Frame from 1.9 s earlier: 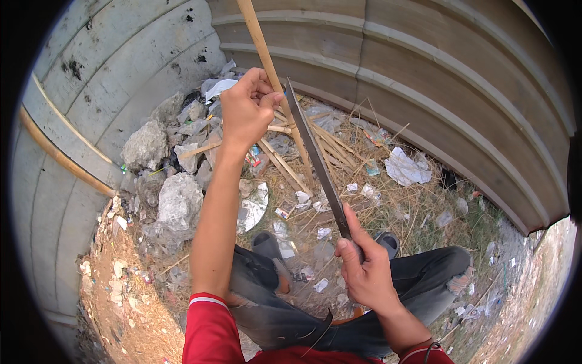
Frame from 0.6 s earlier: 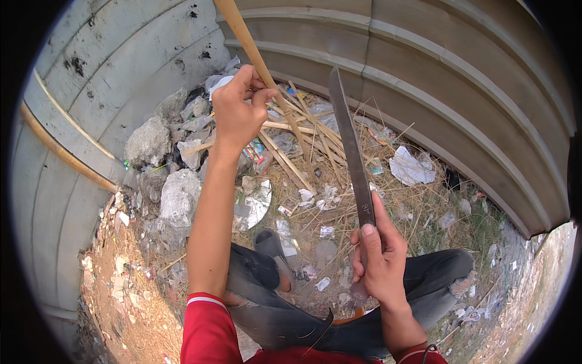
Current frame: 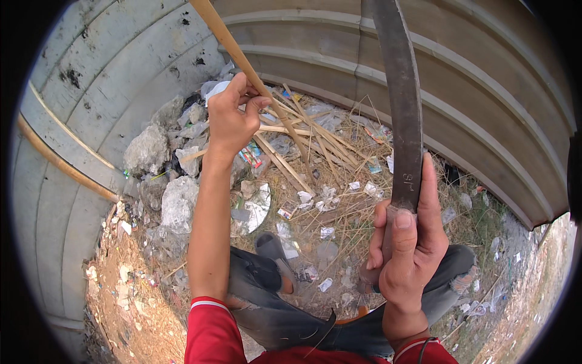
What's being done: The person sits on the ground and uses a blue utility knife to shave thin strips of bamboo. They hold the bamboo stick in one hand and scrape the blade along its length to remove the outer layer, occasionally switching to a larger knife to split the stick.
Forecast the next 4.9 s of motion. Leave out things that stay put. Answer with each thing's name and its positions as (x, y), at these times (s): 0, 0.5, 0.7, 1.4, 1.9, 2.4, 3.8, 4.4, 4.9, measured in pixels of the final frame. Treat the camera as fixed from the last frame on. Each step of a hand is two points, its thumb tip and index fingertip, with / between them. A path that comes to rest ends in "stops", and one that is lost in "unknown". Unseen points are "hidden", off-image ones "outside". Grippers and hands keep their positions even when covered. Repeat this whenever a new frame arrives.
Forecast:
long bamboo strip: (263, 89) (259, 88) (257, 87) (260, 88) (256, 90) (257, 90) (328, 202) (379, 241) (353, 210)
large dark machete: (407, 146) (410, 148) (323, 170) (408, 151) (381, 160) (396, 154) (438, 279) stops
blue utility knife: hidden hidden hidden hidden hidden hidden hidden (427, 250) (396, 185)
left hand: (261, 96)/(261, 84) (261, 97)/(257, 86) (259, 97)/(256, 87) (260, 96)/(254, 88) (257, 95)/(251, 86) (256, 92)/(251, 82) (183, 248)/(190, 235) (281, 298)/(293, 286) (304, 358)/(306, 322)
right hand: (391, 213)/(407, 163) (392, 215)/(410, 161) (356, 233)/(358, 193) (386, 227)/(404, 171) (366, 235)/(378, 190) (375, 238)/(385, 189) (394, 287)/(404, 282) (445, 234)/(437, 234) (364, 169)/(393, 173)

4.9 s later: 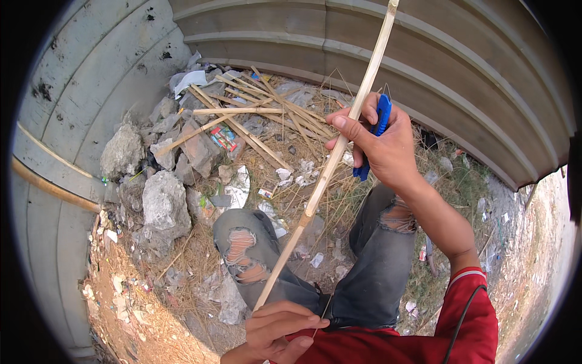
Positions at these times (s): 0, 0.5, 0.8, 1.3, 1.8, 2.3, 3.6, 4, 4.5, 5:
long bamboo strip: (335, 159) (291, 117) (292, 117) (294, 111) (286, 116) (289, 122) (288, 124) (295, 129) (343, 160) (305, 137)
blue utility knife: (376, 133) (340, 103) (408, 141) (399, 159) (297, 172) (298, 151) (300, 182) (303, 171) (388, 83) (358, 108)
left hand: (310, 333)/(304, 291) (284, 177)/(286, 158) (290, 172)/(292, 155) (288, 171)/(284, 149) (281, 173)/(278, 155) (283, 178)/(284, 161) (275, 202)/(275, 182) (281, 210)/(278, 191) (298, 235)/(300, 216) (288, 215)/(286, 195)
right hand: (340, 118)/(371, 122) (330, 109)/(332, 112) (371, 169)/(397, 130) (354, 177)/(376, 137) (292, 179)/(298, 172) (292, 163)/(303, 160) (302, 188)/(310, 181) (313, 173)/(319, 169) (381, 92)/(386, 96) (349, 116)/(362, 121)

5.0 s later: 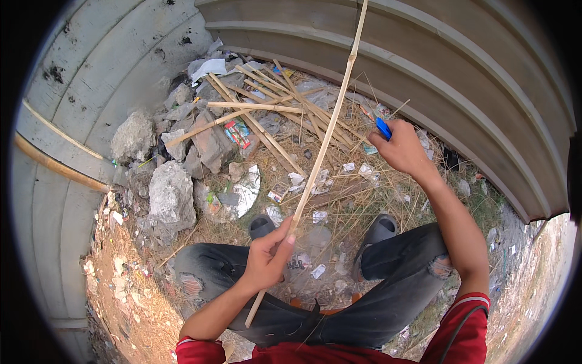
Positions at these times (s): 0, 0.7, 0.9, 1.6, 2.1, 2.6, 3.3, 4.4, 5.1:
long bamboo strip: (321, 157) (340, 170) (330, 157) (364, 160) (302, 156) (305, 153) (311, 159) (323, 156) (328, 160)
blue utility knife: (384, 129) (371, 109) (338, 176) (334, 165) (313, 198) (311, 212) (308, 205) (370, 136) (342, 150)
left hand: (292, 241)/(293, 217) (310, 243)/(312, 219) (301, 237)/(309, 215) (306, 247)/(317, 222) (289, 223)/(295, 202) (288, 221)/(294, 199) (294, 227)/(297, 207) (307, 234)/(303, 208) (316, 230)/(310, 205)
right hand: (373, 138)/(386, 144) (365, 128)/(371, 132) (346, 177)/(352, 178) (341, 173)/(349, 173) (326, 203)/(332, 200) (325, 210)/(332, 209) (326, 201)/(331, 197) (361, 146)/(376, 152) (355, 157)/(358, 155)

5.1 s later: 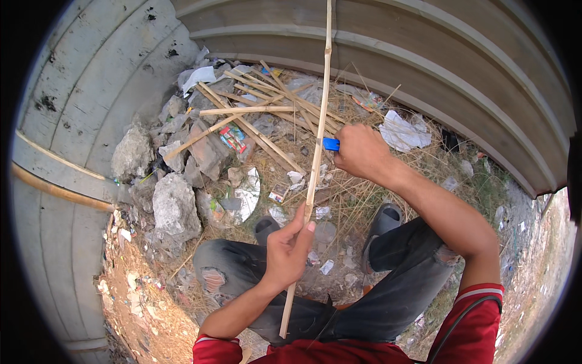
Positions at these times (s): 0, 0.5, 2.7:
long bamboo strip: (317, 157) (372, 189) (295, 155)
blue utility knife: (332, 145) (421, 88) (305, 183)
left hand: (312, 228)/(305, 203) (323, 268)/(324, 247) (293, 223)/(294, 203)
right hand: (346, 150)/(349, 148) (412, 100)/(419, 104) (318, 187)/(319, 182)

